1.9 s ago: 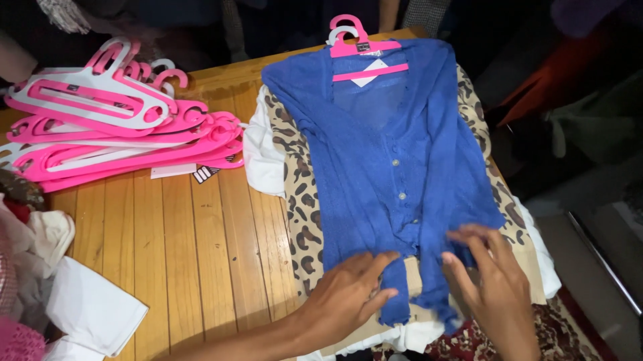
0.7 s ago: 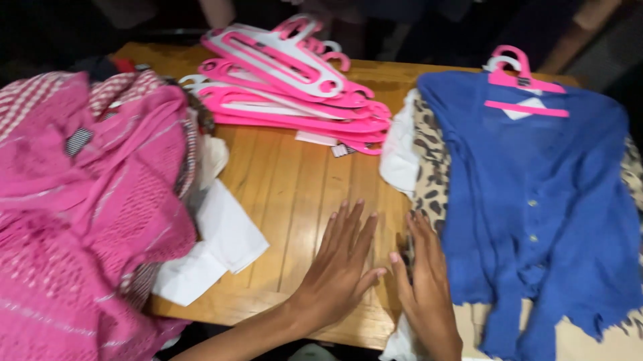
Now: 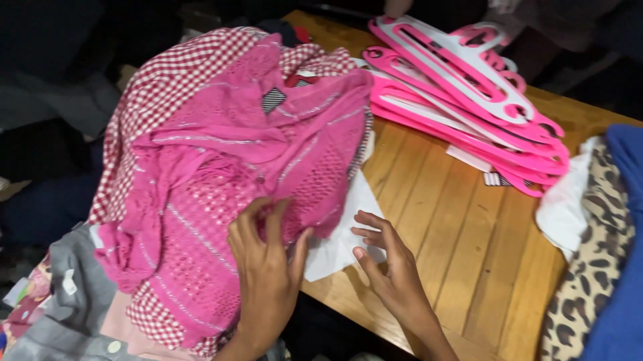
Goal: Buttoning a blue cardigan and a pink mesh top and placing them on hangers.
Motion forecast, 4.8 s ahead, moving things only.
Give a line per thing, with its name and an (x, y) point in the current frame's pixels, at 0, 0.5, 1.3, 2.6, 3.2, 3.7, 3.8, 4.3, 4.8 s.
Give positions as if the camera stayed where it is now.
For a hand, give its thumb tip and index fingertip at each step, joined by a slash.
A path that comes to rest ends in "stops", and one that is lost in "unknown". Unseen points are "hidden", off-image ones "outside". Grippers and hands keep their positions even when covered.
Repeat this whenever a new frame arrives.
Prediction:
pink mesh knit top: (236, 180) (246, 178) (492, 271) (486, 235) (470, 251) (463, 261) (464, 265) (461, 259) (472, 261)
left hand: (309, 229)/(288, 200) (335, 243)/(348, 221) (467, 286)/(475, 255) (393, 143)/(404, 138) (398, 255)/(380, 229) (366, 228)/(364, 232) (356, 214)/(362, 215) (372, 217)/(359, 206) (391, 229)/(373, 194)
right hand: (357, 247)/(358, 218) (352, 241)/(362, 236) (624, 294)/(637, 305) (565, 236)/(574, 234) (483, 285)/(480, 276) (437, 235)/(424, 218) (431, 230)/(421, 205) (435, 202)/(435, 196) (444, 191)/(431, 192)

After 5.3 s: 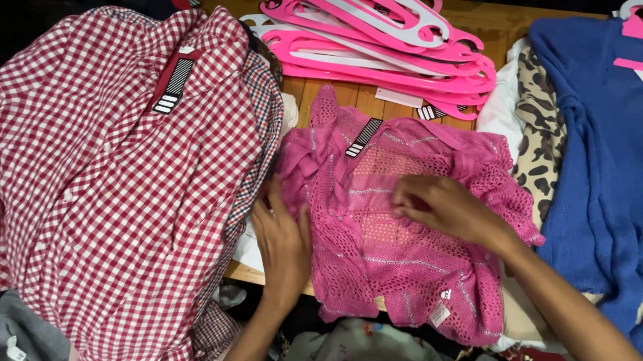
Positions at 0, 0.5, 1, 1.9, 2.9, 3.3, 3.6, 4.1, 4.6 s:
pink mesh knit top: (397, 221) (403, 218) (398, 217) (395, 218) (397, 204) (394, 202) (397, 203) stops
left hand: (305, 203)/(280, 173) (354, 266)/(351, 267) (316, 248)/(312, 243) (343, 230)/(359, 221) (375, 197)/(380, 197) (379, 206)/(383, 190) (389, 206)/(393, 187) (387, 204)/(393, 184) (393, 203)/(397, 174)
right hand: (401, 215)/(406, 212) (474, 236)/(478, 234) (444, 265)/(425, 243) (407, 238)/(411, 232) (411, 208)/(399, 202) (409, 219)/(405, 207) (404, 214)/(400, 204) stops

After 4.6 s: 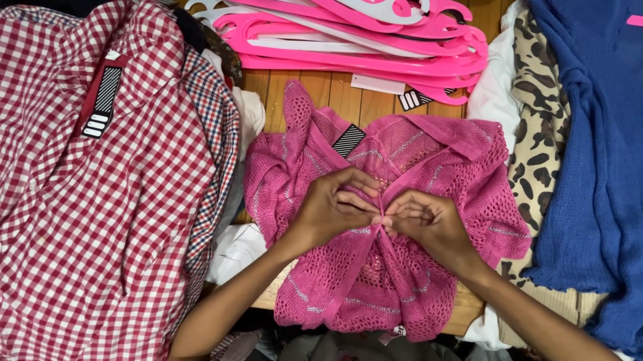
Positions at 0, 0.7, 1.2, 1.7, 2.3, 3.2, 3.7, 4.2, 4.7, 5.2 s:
pink mesh knit top: (382, 219) (381, 220) (382, 220) (380, 221) (377, 226) (370, 230) (370, 222) (370, 224) (375, 224) (376, 225)
white plastic hanger: (382, 8) (382, 8) (382, 8) (382, 8) (382, 8) outside outside outside (388, 104) (456, 125)
left hand: (374, 219)/(378, 184) (384, 225)/(386, 198) (380, 228)/(380, 213) (378, 226)/(380, 214) (343, 166)/(341, 155) (314, 140)/(285, 147) (303, 154)/(296, 134) (296, 133)/(290, 130) (312, 149)/(294, 115) (281, 132)/(275, 124)
right hand: (391, 225)/(389, 216) (390, 220)/(387, 213) (392, 220)/(393, 218) (392, 218)/(392, 218) (437, 167)/(443, 157) outside outside (407, 3)/outside (480, 114)/(470, 116) (499, 129)/(515, 115)

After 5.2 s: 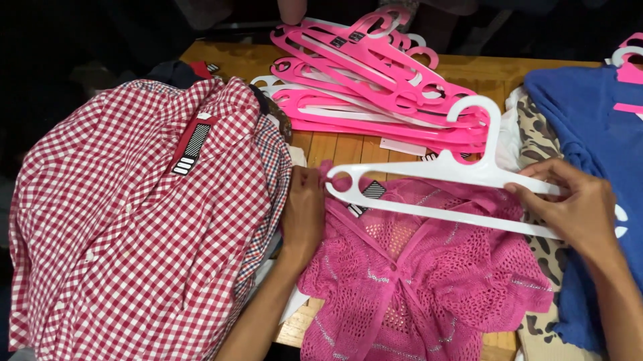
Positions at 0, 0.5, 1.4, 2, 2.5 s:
white plastic hanger: (472, 180) (441, 188) (437, 180) (433, 180) (430, 188)
left hand: (324, 180)/(319, 174) (352, 183)/(352, 179) (368, 200)/(335, 185) (360, 210)/(363, 219) (345, 187)/(334, 183)
right hand: (510, 187)/(523, 176) (472, 199)/(483, 188) (464, 198)/(481, 189) stops

